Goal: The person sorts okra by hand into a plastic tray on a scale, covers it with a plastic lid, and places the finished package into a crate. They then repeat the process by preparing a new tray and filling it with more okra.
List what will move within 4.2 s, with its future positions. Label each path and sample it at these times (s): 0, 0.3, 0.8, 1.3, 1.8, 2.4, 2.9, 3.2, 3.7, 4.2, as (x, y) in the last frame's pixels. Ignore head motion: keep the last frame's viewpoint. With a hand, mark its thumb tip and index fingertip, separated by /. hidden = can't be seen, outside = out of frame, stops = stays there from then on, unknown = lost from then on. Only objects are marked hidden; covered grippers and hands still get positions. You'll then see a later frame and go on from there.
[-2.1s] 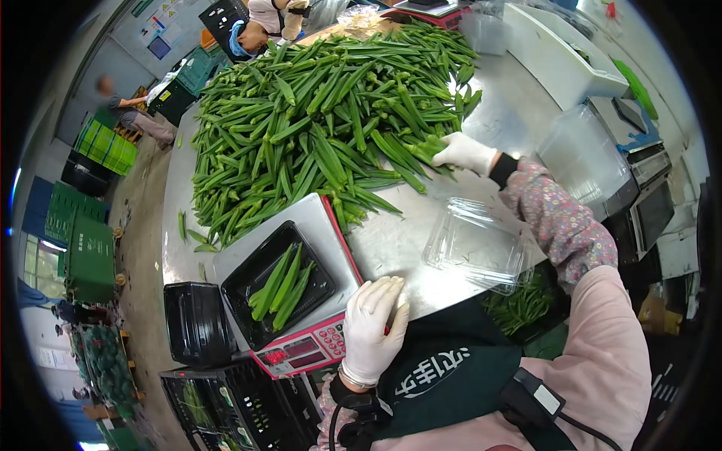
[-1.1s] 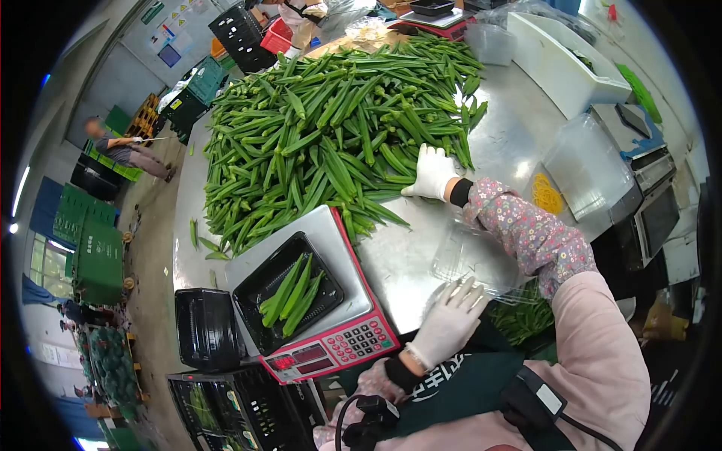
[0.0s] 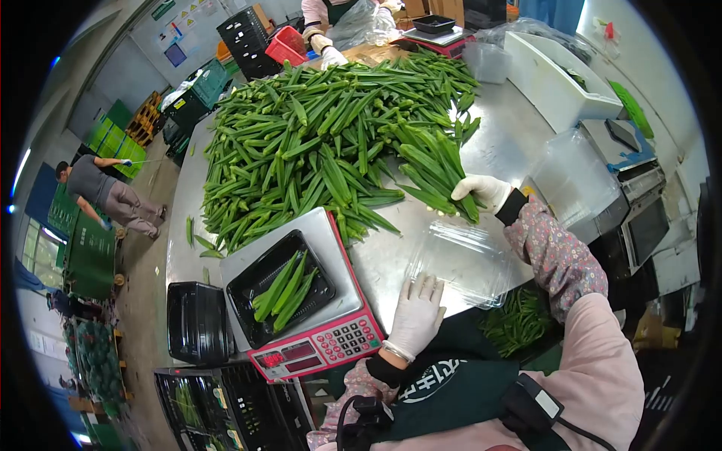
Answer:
clear plastic lid: (460, 263) (460, 263) (460, 263) (460, 263) (460, 263) (460, 263) (460, 263) (460, 263) (462, 256) (436, 263)
handful of okra: (438, 175) (424, 174) (326, 205) (279, 286) stops
left hand: (442, 307)/(439, 281) (411, 322)/(410, 299) (238, 327)/(214, 314) (257, 337)/(227, 312) (263, 316)/(229, 298) (205, 368)/(192, 352) (223, 393)/(210, 378) (225, 387)/(215, 371) (231, 385)/(221, 366) (274, 361)/(246, 342)
right hand: (454, 196)/(428, 191) (429, 192)/(429, 188) (353, 238)/(333, 201) (277, 289)/(260, 272) (304, 228)/(318, 187) (332, 202)/(326, 192) (501, 191)/(496, 186) (533, 213)/(533, 205) (465, 298)/(464, 291) (464, 288)/(463, 286)

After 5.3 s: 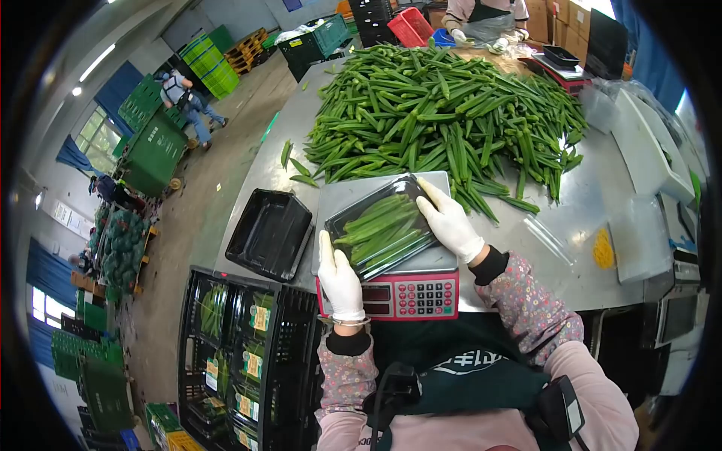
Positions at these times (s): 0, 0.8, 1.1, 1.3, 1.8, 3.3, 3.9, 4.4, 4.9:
black plastic tray: (382, 228) (377, 234) (382, 243) (385, 252) (386, 256) (393, 228) (401, 236) (396, 238) (411, 261)
clear plastic lid: (382, 225) (377, 234) (381, 242) (383, 251) (384, 256) (393, 227) (399, 236) (394, 238) (407, 261)
handful of okra: (379, 225) (371, 232) (377, 242) (383, 252) (383, 257) (390, 228) (397, 235) (395, 238) (408, 269)
left hand: (336, 251)/(325, 231) (316, 223)/(301, 199) (340, 233)/(339, 227) (351, 248)/(351, 254) (368, 252)/(377, 253) (335, 215)/(347, 211) (348, 224)/(353, 226) (367, 217)/(369, 223) (390, 254)/(392, 243)
right hand: (420, 200)/(420, 180) (404, 209)/(409, 184) (414, 196)/(407, 184) (418, 204)/(406, 194) (445, 210)/(439, 193) (418, 188)/(414, 162) (419, 182)/(403, 171) (452, 225)/(457, 222) (455, 257)/(448, 248)

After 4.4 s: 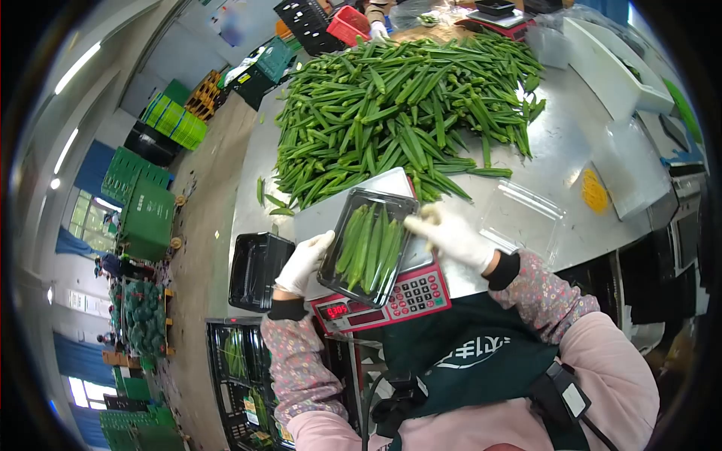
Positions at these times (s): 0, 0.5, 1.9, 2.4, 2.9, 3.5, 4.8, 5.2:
black plastic tray: (368, 247) (422, 262) (459, 275) (445, 287) (443, 333) (420, 339) (237, 412) (237, 393)
clear plastic lid: (368, 247) (431, 261) (462, 274) (443, 291) (438, 340) (415, 346) (235, 412) (234, 389)
handful of okra: (368, 247) (410, 272) (453, 278) (446, 285) (441, 338) (423, 339) (235, 415) (237, 399)
yellow rubber band: hidden hidden (491, 223) (460, 228) (428, 233) (416, 323) hidden hidden
left hand: (332, 237)/(339, 241) (357, 269)/(360, 255) (416, 288)/(432, 274) (418, 293)/(432, 271) (419, 329)/(438, 291) (398, 327)/(407, 296) (228, 396)/(232, 391) (266, 285)/(262, 285)
right hand: (409, 223)/(421, 214) (421, 253)/(417, 243) (486, 228)/(478, 237) (471, 213)/(451, 221) (437, 210)/(419, 225) (497, 361)/(468, 332) (452, 264)/(443, 257) (441, 292)/(434, 283)

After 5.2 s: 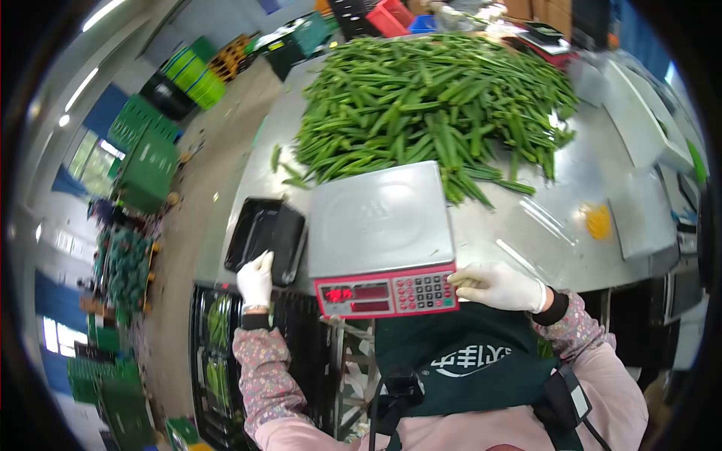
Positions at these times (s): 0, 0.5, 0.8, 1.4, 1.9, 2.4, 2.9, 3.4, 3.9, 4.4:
black plastic tray: (263, 237) (243, 231) (364, 224) (380, 218) (380, 218) (380, 218) (381, 217) (392, 215) (397, 220) (392, 225)
handful of okra: hidden hidden hidden (474, 140) (474, 145) (518, 149) (493, 155) (380, 217) (399, 222) (389, 228)
left hand: (270, 255)/(264, 254) (244, 248)/(240, 248) (365, 277)/(363, 267) (363, 274)/(362, 256) (363, 267)/(366, 252) (342, 268)/(343, 250) (347, 253)/(321, 227) (358, 254)/(337, 214) (372, 239)/(364, 218) (375, 250)/(352, 218)
right hand: (461, 293)/(453, 283) (510, 268)/(529, 232) (535, 249)/(546, 223) (439, 154)/(482, 121) (465, 159)/(487, 125) (530, 151)/(509, 144) (521, 162)/(485, 141) (400, 241)/(381, 181) (409, 197)/(396, 181) (455, 176)/(452, 163)

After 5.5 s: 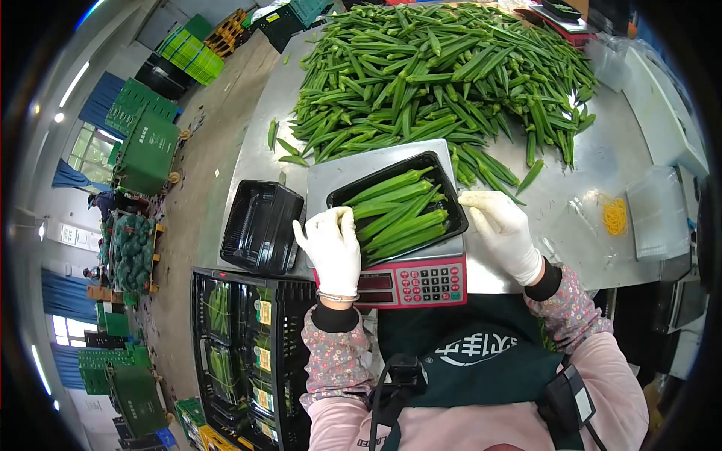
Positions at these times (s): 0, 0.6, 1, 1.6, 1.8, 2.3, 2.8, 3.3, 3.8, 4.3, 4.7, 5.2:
small handful of okra: hidden (503, 171) (503, 171) (486, 163) (487, 164) (520, 179) (391, 217) (399, 223) stops
single okra pod: hidden hidden hidden hidden hidden hidden hidden (400, 220) (411, 176) (522, 163) stops
clear plastic lid: (567, 231) (567, 231) (567, 231) (567, 231) (567, 231) (567, 231) (567, 231) (567, 231) (567, 231) (567, 231) (567, 231) (582, 247)
left hand: (350, 215)/(347, 212) (356, 221)/(354, 213) (334, 254)/(332, 239) (332, 273)/(333, 258) (331, 277)/(332, 262) (334, 281)/(333, 266) (325, 288)/(324, 274) (293, 298)/(290, 285) (295, 300)/(291, 288) (293, 301)/(291, 288) (300, 304)/(298, 291) (313, 309)/(312, 295)
right hand: (472, 214)/(468, 201) (497, 206)/(492, 198) (541, 181)/(538, 174) (491, 182)/(493, 151) (493, 181)/(497, 156) (537, 170)/(501, 160) (409, 233)/(381, 195) (448, 202)/(430, 181) (433, 192)/(424, 171) (523, 171)/(527, 154) (561, 246)/(566, 235) (555, 264)/(559, 259)

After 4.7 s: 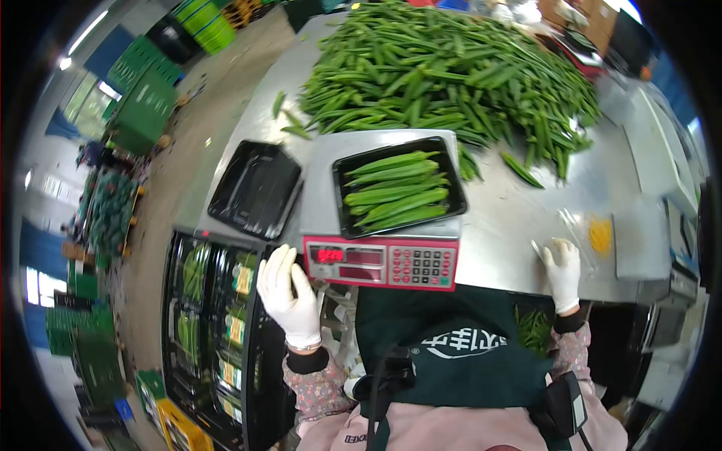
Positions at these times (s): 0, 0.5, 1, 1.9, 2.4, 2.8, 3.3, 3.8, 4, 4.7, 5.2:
clear plastic lid: (558, 246) (565, 254) (564, 254) (564, 257) (566, 256) (559, 251) (558, 250) (468, 195) (411, 181) (388, 184) (387, 184)
left hand: (291, 266)/(292, 251) (305, 272)/(307, 256) (316, 271)/(318, 255) (420, 260)/(428, 243) (508, 278)/(522, 267) (539, 275)/(555, 259) (534, 268)/(547, 252) (433, 231)/(396, 202) (386, 219)/(341, 191) (337, 213)/(323, 192) (338, 217)/(327, 198)
right hand: (549, 249)/(554, 240) (541, 265)/(545, 262) (542, 265)/(543, 262) (544, 266)/(543, 260) (541, 262)/(543, 256) (547, 256)/(546, 253) (635, 216)/(632, 212) (537, 234)/(529, 207) (479, 199)/(478, 169) (430, 181)/(444, 147) (433, 167)/(436, 143)

